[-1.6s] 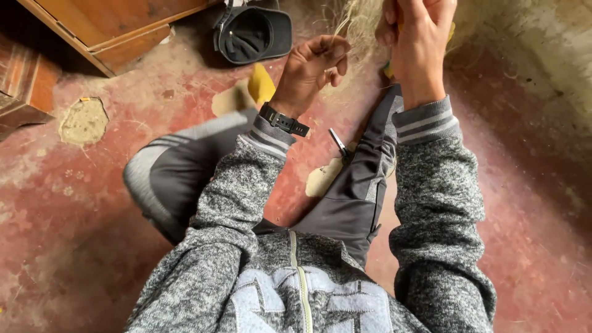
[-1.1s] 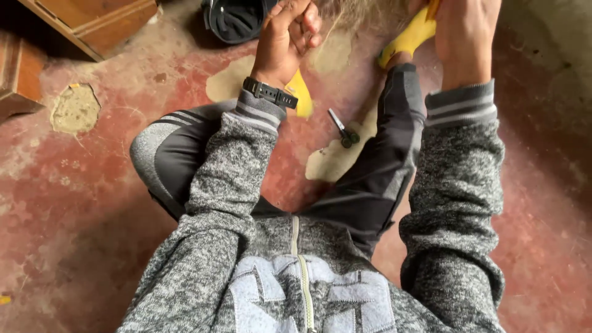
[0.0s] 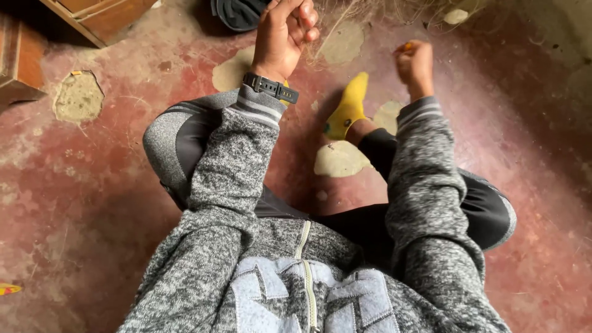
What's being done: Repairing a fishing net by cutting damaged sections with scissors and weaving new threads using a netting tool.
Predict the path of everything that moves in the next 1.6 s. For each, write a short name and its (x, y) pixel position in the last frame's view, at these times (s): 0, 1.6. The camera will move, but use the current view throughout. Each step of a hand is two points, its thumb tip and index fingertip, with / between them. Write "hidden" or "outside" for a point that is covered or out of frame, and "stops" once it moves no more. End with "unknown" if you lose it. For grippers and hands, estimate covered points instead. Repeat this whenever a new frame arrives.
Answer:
left hand: outside/(295, 11) (291, 1)/(282, 17)
right hand: (404, 58)/(403, 58) (367, 62)/(369, 69)

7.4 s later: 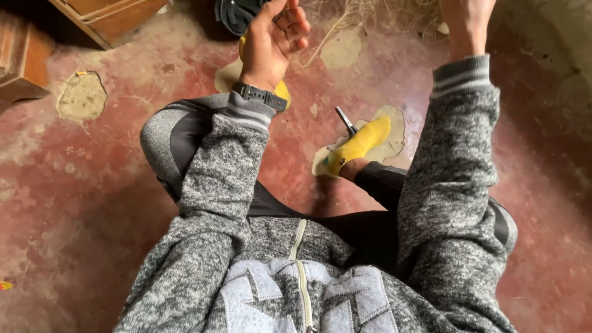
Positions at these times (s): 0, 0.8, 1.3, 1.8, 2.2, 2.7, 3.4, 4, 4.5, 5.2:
orange netting needle: hidden (394, 57) (406, 52) (417, 69) (396, 72) (391, 70) (386, 74) (383, 76) (434, 77) (433, 21)
pale fishing net: (370, 14) (376, 28) (388, 20) (403, 7) outside outside outside outside outside outside
left hand: (283, 1)/(295, 4) (319, 23)/(326, 23) (342, 13)/(348, 12) (362, 17)/(361, 19) (356, 20)/(355, 24) (349, 14)/(353, 14) (336, 13)/(335, 23) (331, 10)/(336, 24) (333, 28)/(333, 35) (328, 22)/(328, 26)

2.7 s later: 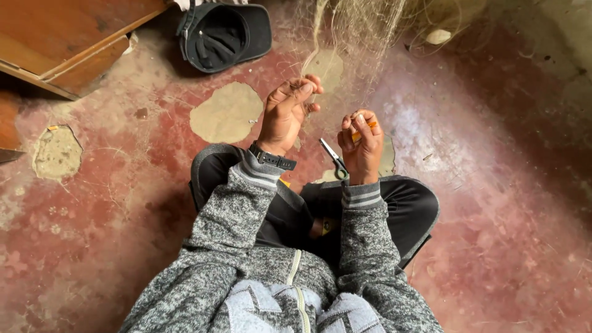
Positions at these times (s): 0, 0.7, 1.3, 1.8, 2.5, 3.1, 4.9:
orange netting needle: (364, 131) (358, 138) (355, 141) (405, 149) (377, 144) (343, 131) (514, 21)
pale fishing net: (361, 28) (352, 34) (350, 35) (341, 35) (340, 42) (326, 44) (332, 49)
left hand: (308, 89)/(313, 88) (291, 94)/(292, 103) (282, 100)/(291, 109) (289, 111)/(291, 116) (280, 114)/(280, 117) (274, 118)/(274, 126) (271, 123)/(273, 117)
right hand: (360, 117)/(356, 116) (351, 124)/(348, 124) (347, 129)/(343, 129) (404, 143)/(410, 138) (384, 138)/(371, 104) (344, 122)/(322, 106) (577, 12)/outside

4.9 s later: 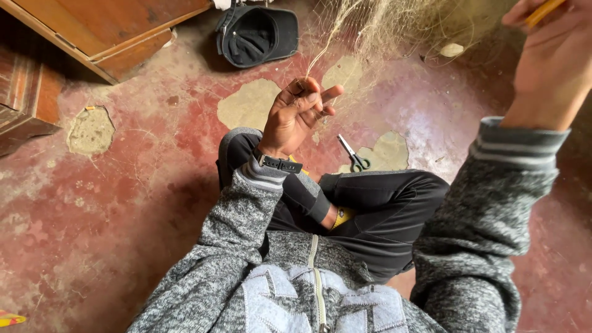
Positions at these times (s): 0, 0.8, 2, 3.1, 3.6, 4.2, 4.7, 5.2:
orange netting needle: (544, 10) (382, 90) (391, 90) (403, 99) (390, 117) (375, 119) (385, 146) (381, 150)
pale fishing net: (381, 25) outside (402, 6) (391, 4) (387, 11) (382, 7) (390, 22) (383, 31)
left hand: (314, 94)/(317, 88) (306, 88)/(312, 82) (306, 86)/(310, 87) (304, 92)/(308, 93) (306, 96)/(307, 97) (309, 105)/(312, 103) (316, 120)/(320, 111) (343, 115)/(357, 105)
right hand: outside (359, 83)/(356, 83) (368, 81)/(367, 82) (382, 86)/(374, 86) (371, 110)/(366, 109) (358, 116)/(353, 115) (377, 142)/(371, 141) (373, 146)/(369, 145)

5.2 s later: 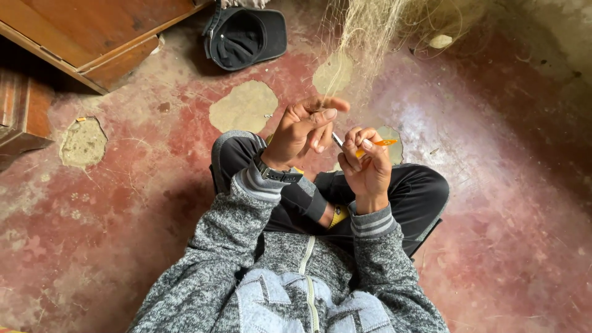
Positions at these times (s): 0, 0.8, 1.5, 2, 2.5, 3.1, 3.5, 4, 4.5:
orange netting needle: (373, 147) (384, 139) (350, 116) (362, 110) (349, 131) (374, 132) (367, 129) (322, 141) (342, 144)
pale fishing net: (366, 28) (367, 29) (362, 18) (359, 16) (363, 18) (363, 20) (354, 15) (350, 20) (355, 24)
left hand: (332, 115)/(345, 103) (325, 123)/(335, 114) (326, 125)/(332, 123) (324, 125)/(330, 122) (328, 116)/(331, 111) (321, 111)/(325, 117) (314, 108)/(317, 115) (314, 113)/(319, 118) (315, 103)/(324, 113)
right hand: (365, 144)/(360, 143) (363, 134)/(360, 132) (349, 103)/(345, 98) (335, 109)/(330, 105) (339, 115)/(331, 117) (351, 118)/(348, 114) (349, 118)/(346, 111) (332, 122)/(318, 109) (333, 122)/(327, 120)

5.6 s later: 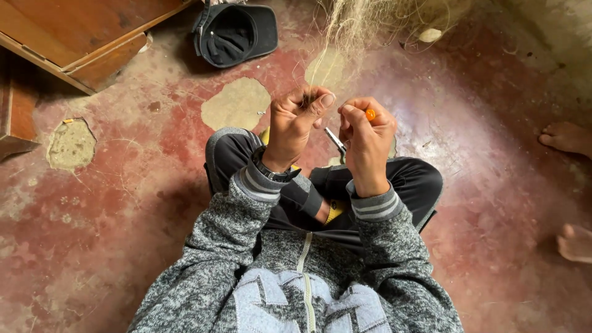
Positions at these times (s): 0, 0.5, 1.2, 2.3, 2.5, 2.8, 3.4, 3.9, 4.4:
orange netting needle: (369, 115) (368, 115) (361, 130) (335, 131) (345, 135) (343, 141) (362, 140) (361, 131) (367, 128)
pale fishing net: (354, 22) (357, 23) (353, 25) (367, 16) (367, 17) (362, 18) (364, 21) (359, 23) (357, 25)
left hand: (331, 97)/(331, 98) (332, 102)/(333, 103) (321, 106)/(324, 110) (323, 102)/(325, 105) (323, 102)/(325, 107) (322, 103)/(327, 109) (329, 105)/(330, 106) (324, 110)/(332, 106) (331, 124)/(333, 105)
right hand: (346, 105)/(342, 110) (339, 116)/(336, 119) (335, 121)/(330, 119) (333, 115)/(326, 112) (337, 116)/(330, 116) (338, 118)/(331, 116) (345, 122)/(334, 121) (337, 120)/(329, 128) (342, 121)/(333, 123)

